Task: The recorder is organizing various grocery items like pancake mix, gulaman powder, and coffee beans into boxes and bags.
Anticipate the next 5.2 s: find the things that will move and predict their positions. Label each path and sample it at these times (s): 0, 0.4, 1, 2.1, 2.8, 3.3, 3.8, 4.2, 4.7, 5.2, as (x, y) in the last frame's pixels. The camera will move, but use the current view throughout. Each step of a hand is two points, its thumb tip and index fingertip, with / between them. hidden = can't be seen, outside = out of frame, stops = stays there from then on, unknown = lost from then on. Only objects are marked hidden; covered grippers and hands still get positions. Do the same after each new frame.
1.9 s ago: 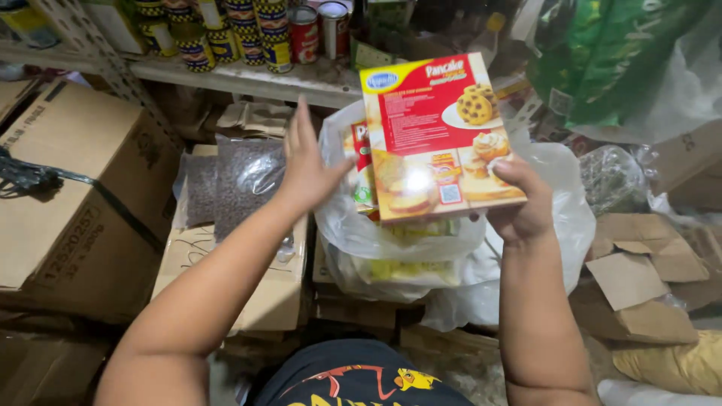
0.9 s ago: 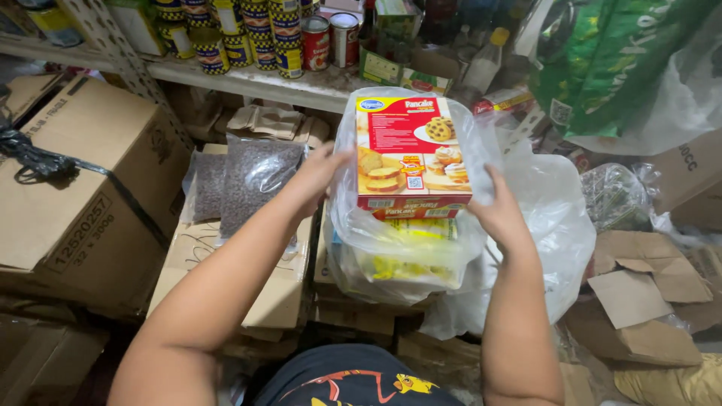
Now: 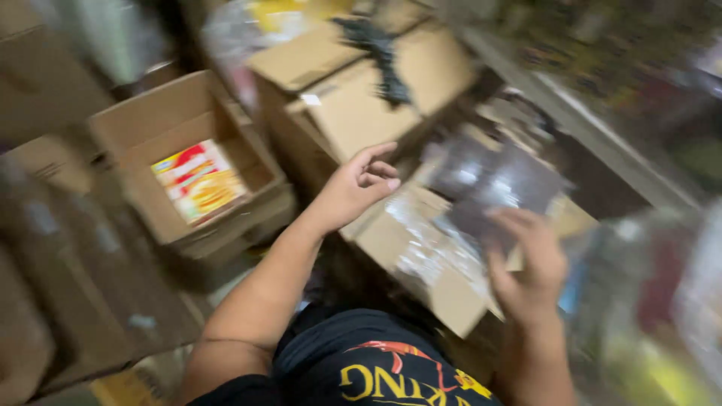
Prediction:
red and yellow pancake mix box: (201, 182) (201, 182) (206, 187) hidden outside outside outside outside stops
translucent plastic grocery bag: (649, 310) (649, 310) (649, 310) (649, 310) (618, 331) (601, 341) (666, 359) (640, 354) (662, 371) (678, 379)
left hand: (394, 188)/(396, 147) (231, 140)/(221, 124) (272, 198)/(275, 191) unknown
right hand: (494, 242)/(499, 220) (286, 222)/(264, 199) (262, 221)/(243, 198) (269, 224)/(268, 195) outside outside outside outside outside outside

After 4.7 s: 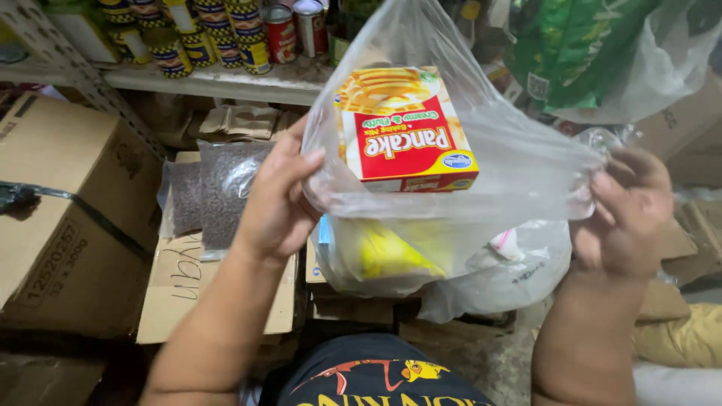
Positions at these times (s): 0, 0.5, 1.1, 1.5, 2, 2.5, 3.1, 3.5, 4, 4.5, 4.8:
clear packet of dark brown beans: (231, 192) (231, 192) (247, 189) (235, 201) (193, 276) (272, 217) (496, 151) (417, 103) (426, 110) (408, 119) (422, 117)
translucent plastic grocery bag: (423, 197) (422, 196) (438, 190) (438, 190) (438, 190) (438, 190) (398, 200) (402, 173) (404, 172) (405, 186) (429, 183)
left hand: (318, 155)/(326, 116) (226, 211)/(225, 168) (110, 280)/(124, 259) (156, 275)/(165, 262) (182, 250)/(230, 248) (205, 194)/(221, 130) (361, 49)/outside (364, 44)/outside (348, 184)/(351, 160) (339, 185)/(330, 120) (349, 191)/(351, 136)
right hand: (601, 185)/(620, 164) (534, 309)/(531, 280) (265, 198)/(294, 190) (253, 210)/(266, 210) (193, 260)/(214, 255) (350, 263)/(360, 195) (532, 98)/(501, 107) (444, 63)/(427, 67) (461, 111)/(450, 54) (443, 150)/(449, 84) (548, 237)/(523, 175)

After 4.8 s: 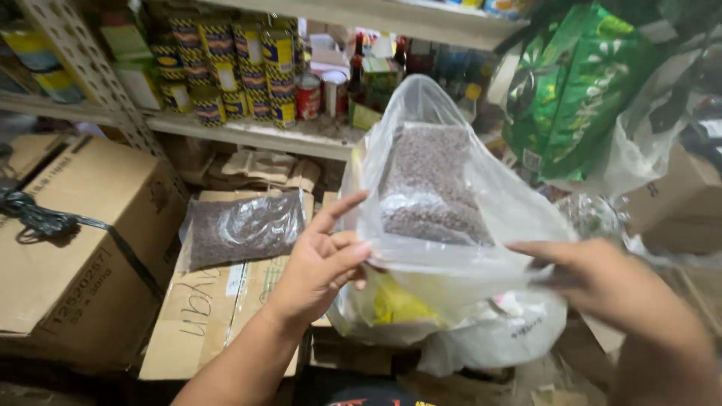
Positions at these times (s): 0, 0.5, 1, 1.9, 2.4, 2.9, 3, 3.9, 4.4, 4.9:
clear packet of dark brown beans: (245, 229) (245, 229) (245, 229) (245, 229) (257, 236) (229, 249) (220, 251) (384, 264) (680, 149) (628, 187)
translucent plastic grocery bag: (429, 242) (447, 250) (449, 253) (471, 241) (483, 235) (483, 235) (483, 235) (483, 235) (442, 233) (435, 254)
left hand: (362, 249)/(364, 198) (378, 259)/(384, 217) (414, 172)/(401, 121) (290, 192)/(296, 205) (267, 241)/(287, 258) (249, 242)/(247, 250) (241, 244)/(237, 250) (243, 291)/(285, 288) (516, 254)/(541, 234) (503, 247)/(513, 249)
right hand: (544, 299)/(517, 239) (622, 242)/(617, 219) (536, 176)/(524, 196) unknown

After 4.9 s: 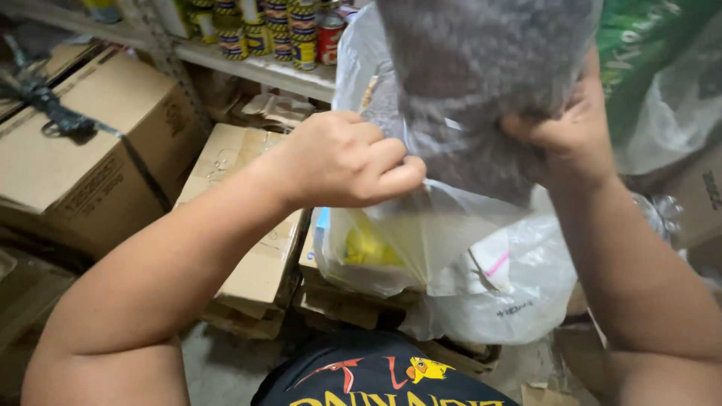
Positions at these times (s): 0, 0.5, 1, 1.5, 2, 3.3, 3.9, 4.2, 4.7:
clear packet of dark brown beans: (479, 90) (443, 124) (421, 146) (389, 227) (377, 224) stops
translucent plastic grocery bag: (406, 209) (409, 210) (405, 196) (405, 200) (424, 203) (415, 200) (406, 211) (404, 194) (409, 211)
left hand: (395, 167)/(399, 168) (365, 204)/(338, 169) (309, 177)/(291, 166) (349, 162)/(337, 155) (372, 145)/(341, 134) (378, 67)/(359, 72) (458, 103)/(436, 112) (420, 21)/(409, 44) (456, 89)/(453, 108)
right hand: (508, 124)/(556, 22) (496, 168)/(477, 99) (489, 174)/(459, 113) (381, 214)/(384, 203) (509, 224)/(488, 209) (513, 81)/(513, 86) (468, 85)/(468, 91) (486, 50)/(483, 58) (473, 73)/(480, 69)

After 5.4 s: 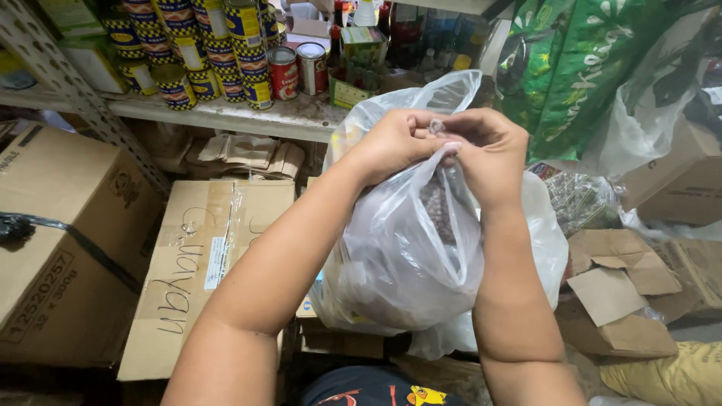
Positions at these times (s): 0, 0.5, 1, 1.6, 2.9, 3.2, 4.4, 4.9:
left hand: (451, 145)/(462, 124) (441, 136)/(433, 141) (441, 128)/(430, 133) (427, 165)/(427, 160) (439, 149)/(442, 156) (436, 151)/(438, 147) (437, 169)/(443, 162) (435, 165)/(436, 156)
right hand: (450, 136)/(452, 123) (435, 152)/(448, 132) (447, 130)/(448, 124) (431, 134)/(429, 123) (460, 157)/(454, 153) (451, 155)/(450, 159) (463, 150)/(460, 156) (438, 151)/(448, 151)

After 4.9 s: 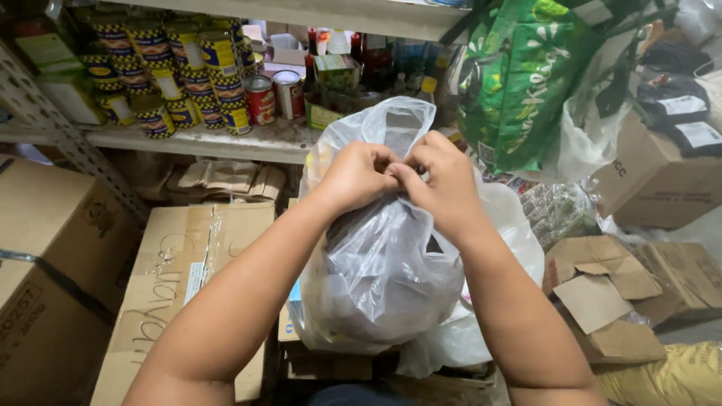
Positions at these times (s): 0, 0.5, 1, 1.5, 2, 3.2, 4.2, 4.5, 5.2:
clear packet of dark brown beans: (389, 293) (389, 293) (389, 293) (389, 293) (389, 293) (389, 293) (428, 305) (421, 295) (425, 296)
translucent plastic grocery bag: (381, 250) (381, 244) (377, 246) (379, 250) (380, 253) (381, 255) (412, 262) (401, 254) (403, 257)
left hand: (399, 181)/(400, 173) (402, 180)/(389, 173) (393, 186)/(390, 180) (398, 195)/(394, 188) (390, 192)/(391, 185) (386, 179)/(382, 174) (421, 124)/(411, 113) (404, 137)/(402, 145) (410, 172)/(400, 175)
right hand: (397, 169)/(407, 168) (414, 177)/(411, 170) (403, 166)/(401, 161) (404, 171)/(401, 165) (398, 180)/(397, 166) (409, 212)/(413, 201) (476, 180)/(476, 166) (444, 175)/(440, 170) (431, 159)/(424, 150)

